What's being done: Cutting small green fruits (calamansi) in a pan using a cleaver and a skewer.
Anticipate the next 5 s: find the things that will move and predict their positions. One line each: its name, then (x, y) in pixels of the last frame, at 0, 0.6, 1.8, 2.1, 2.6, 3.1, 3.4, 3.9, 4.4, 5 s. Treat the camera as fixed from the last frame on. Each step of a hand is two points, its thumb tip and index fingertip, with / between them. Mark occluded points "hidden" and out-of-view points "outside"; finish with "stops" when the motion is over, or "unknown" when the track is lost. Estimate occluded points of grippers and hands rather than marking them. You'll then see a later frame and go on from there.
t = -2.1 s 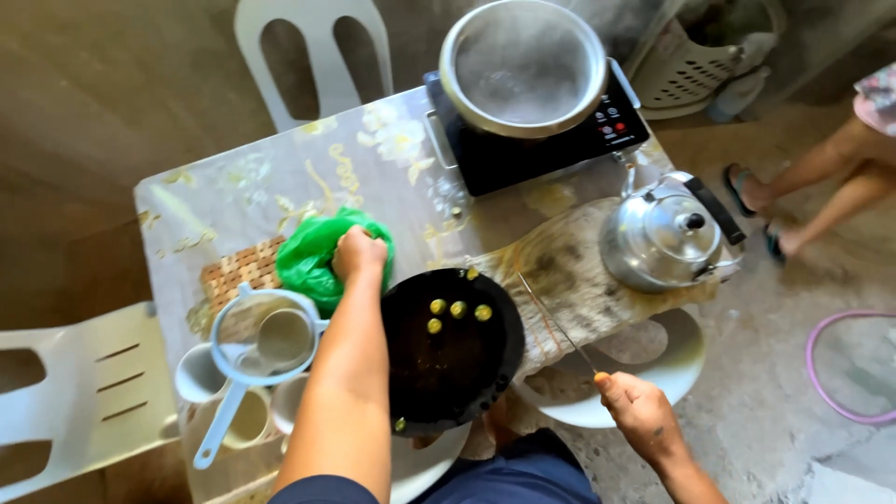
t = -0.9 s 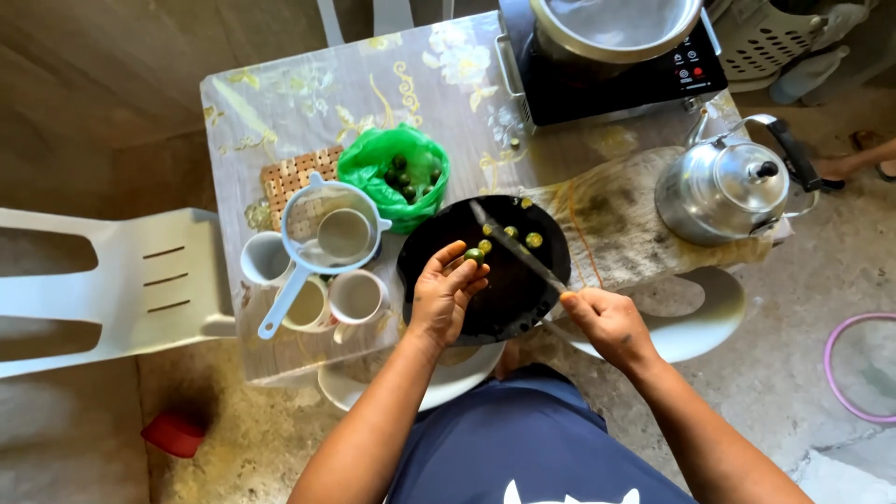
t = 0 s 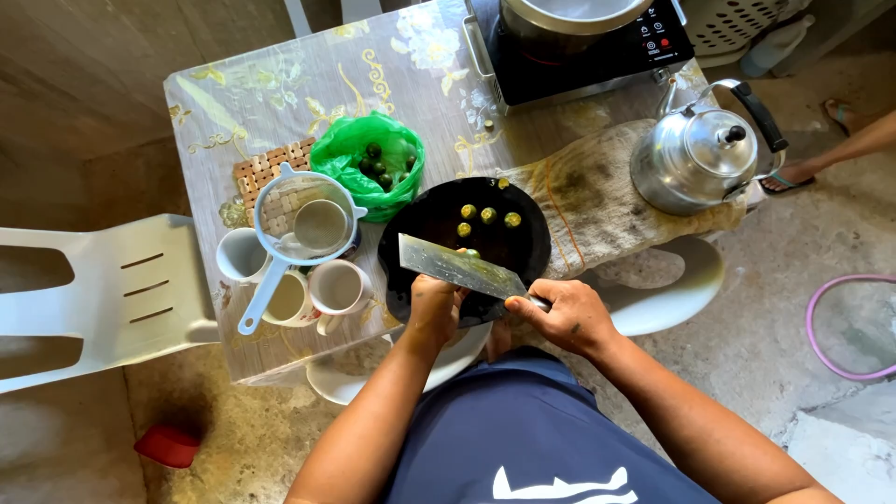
steel cleaver: (469, 272) (505, 269) (553, 240) (576, 239) (634, 253) (609, 210) (637, 229) (686, 262) (618, 227) (642, 235)
small green calamansi: (468, 253) hidden (452, 226) stops
small calamansi end slice: hidden hidden (494, 127) (494, 127) (496, 153) (498, 180) (493, 185) (484, 194) stops
left hand: (466, 268)/(459, 252) (460, 266)/(460, 256) (446, 236)/(443, 214) (445, 188)/(446, 173) (496, 126)/(490, 115) (498, 176)/(503, 172) (543, 166)/(538, 156) (514, 261)/(502, 267) (384, 150)/(381, 156) (380, 152)/(380, 152)
right hand: (510, 303)/(531, 309) (546, 301)/(565, 314) (590, 283)/(606, 317) (601, 269)/(613, 303) (656, 278)/(656, 310) (645, 245)/(649, 279) (654, 274)/(655, 304) (705, 290)/(691, 323) (651, 275)/(641, 308) (676, 284)/(664, 315)

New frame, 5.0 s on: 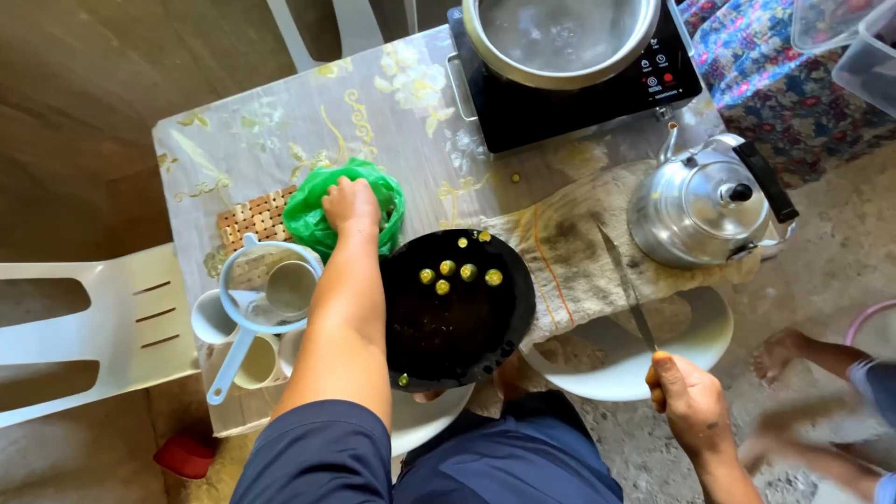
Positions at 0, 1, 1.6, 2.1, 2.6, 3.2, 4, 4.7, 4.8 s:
steel cleaver: (630, 297) (511, 297) (409, 352) (410, 356) (446, 345) (506, 313) (521, 307) (524, 293) (530, 291)
small green calamansi: hidden (433, 325) (417, 319) (426, 319) (421, 316) (416, 313) (421, 296) stops
left hand: (361, 194)/(362, 193) (413, 333)/(422, 316) (412, 337)/(413, 323) (408, 329)/(415, 316) (409, 328)/(413, 316) (420, 322)/(414, 301) (416, 305)/(409, 295) (390, 231)/(395, 222) (382, 208)/(387, 207)
right hand: (664, 357)/(652, 388) (555, 347)/(562, 382) (455, 392)/(478, 388) (456, 397)/(482, 390) (490, 384)/(517, 385) (551, 367)/(580, 391) (563, 364)/(583, 396) (567, 348)/(582, 383) (574, 346)/(587, 380)

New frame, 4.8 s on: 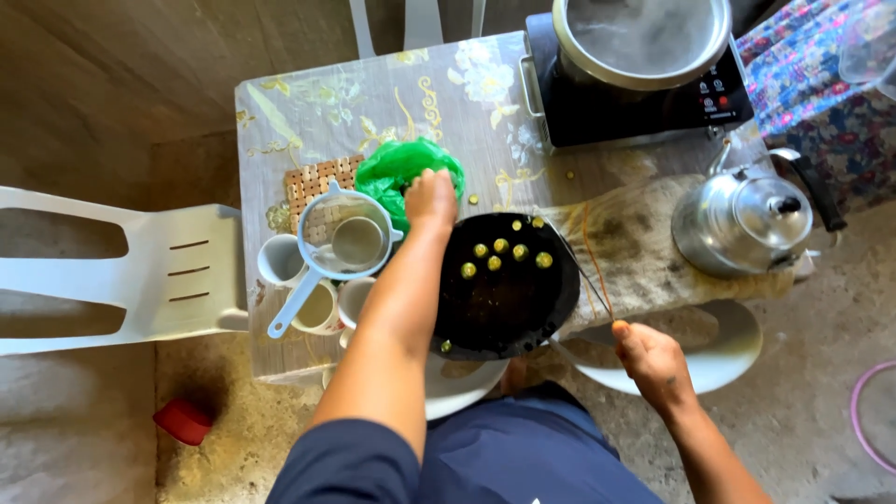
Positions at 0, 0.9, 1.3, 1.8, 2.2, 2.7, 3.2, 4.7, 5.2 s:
steel cleaver: (581, 272) (609, 247) (555, 253) (482, 306) (490, 308) (536, 318) (577, 285) (588, 267) (577, 259)
small green calamansi: hidden (468, 164) (471, 250) (485, 278) (491, 281) (496, 277) (488, 305) (511, 269) (511, 269)
left hand: (442, 184)/(446, 184) (462, 167)/(463, 155) (462, 264)/(471, 240) (471, 289)/(476, 271) (475, 288)/(483, 274) (480, 297)/(486, 284) (497, 314)/(493, 290) (454, 298)/(444, 274) (461, 290)/(444, 254)
right hand: (620, 325)/(627, 361) (645, 299)/(640, 332) (595, 306)/(597, 340) (526, 349)/(546, 350) (530, 351)/(550, 354) (571, 357)/(590, 369) (619, 344)/(640, 377) (621, 317)/(627, 351) (614, 315)/(618, 349)

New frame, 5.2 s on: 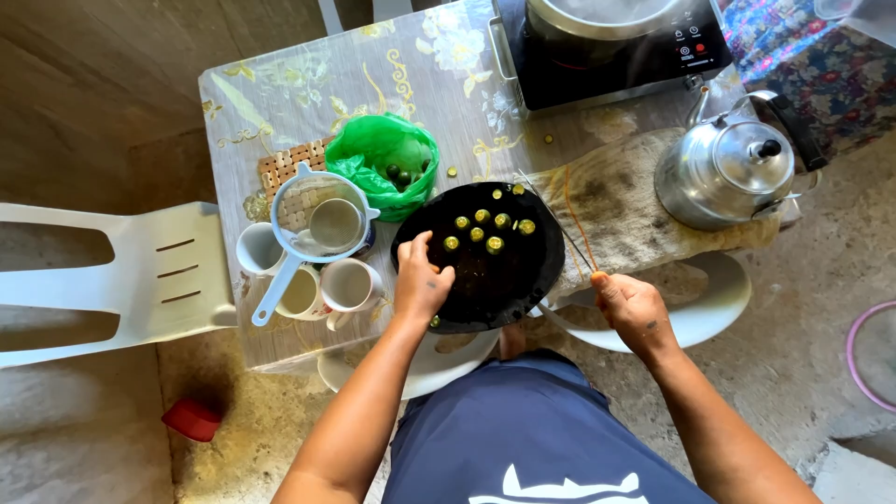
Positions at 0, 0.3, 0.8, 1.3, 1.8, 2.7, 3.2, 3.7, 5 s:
steel cleaver: (559, 225) (555, 224) (568, 230) (575, 205) (529, 216) (473, 266) (542, 265) (565, 237) (574, 237)
small green calamansi: hidden hidden hidden (413, 79) (461, 210) (476, 246) (473, 253) (450, 235) (449, 225)
left hand: (447, 266)/(428, 232) (423, 153)/(424, 138) (407, 175)/(407, 170) (413, 94)/(411, 84) (448, 218)/(453, 203) (458, 248)/(465, 240) (462, 259)/(466, 248) (452, 243)/(446, 229) (440, 233)/(441, 213)
right hand: (597, 277)/(604, 310) (593, 273)/(599, 306) (611, 283)/(617, 313) (612, 259)/(609, 286) (573, 266)/(573, 287) (518, 309)/(537, 311) (582, 308)/(600, 326) (607, 289)/(622, 322) (606, 280)/(617, 314)

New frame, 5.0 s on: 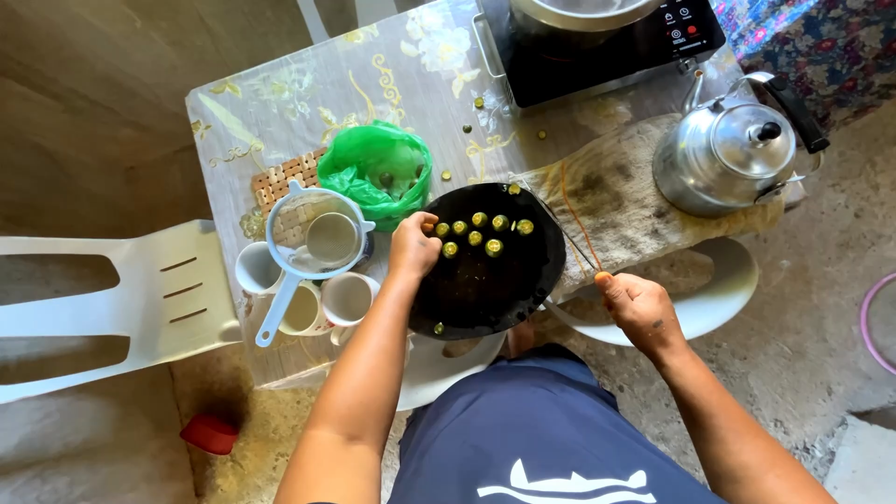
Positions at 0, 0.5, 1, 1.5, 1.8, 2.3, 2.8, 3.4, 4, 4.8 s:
steel cleaver: (566, 235) (567, 213) (568, 217) (566, 227) (566, 220) (575, 219) (577, 214) (577, 208) (600, 203) (462, 246)
left hand: (433, 237)/(433, 218) (434, 284)/(426, 255) (434, 311)/(428, 284) (438, 302)/(434, 278) (434, 281)/(428, 255) (444, 270)/(445, 225) (487, 266)/(477, 214) (431, 172)/(432, 160) (405, 149)/(398, 146) (454, 245)/(456, 235)
right hand: (600, 277)/(613, 311) (592, 278)/(596, 290) (571, 285)/(580, 293) (563, 292)/(571, 299) (566, 291)/(573, 296) (574, 292)/(582, 299) (577, 288)/(586, 293) (581, 283)/(592, 290) (609, 278)/(609, 275) (511, 293)/(525, 298)

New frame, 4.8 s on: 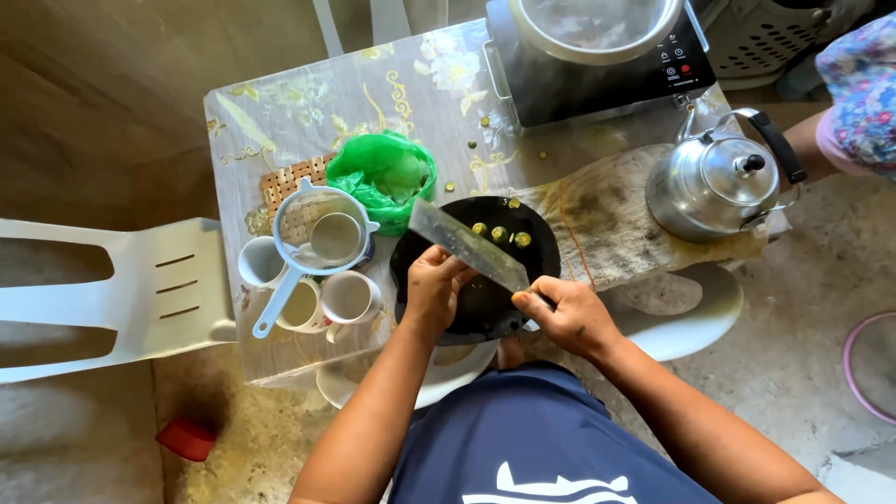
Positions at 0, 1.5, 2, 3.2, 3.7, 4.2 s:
steel cleaver: (473, 251) (535, 257) (582, 240) (581, 230) (598, 229) (588, 225)
small green calamansi: hidden (458, 236) hidden hidden hidden (501, 260)
left hand: (465, 251)/(466, 242) (453, 247)/(452, 231) (525, 270)/(523, 257) (518, 261)/(521, 262) (527, 273)/(526, 258) (516, 292)/(506, 267)
right hand: (518, 298)/(531, 305) (575, 300)/(590, 316) (608, 285)/(616, 317) (615, 287)/(620, 318) (629, 288)/(635, 319) (622, 284)/(626, 315)

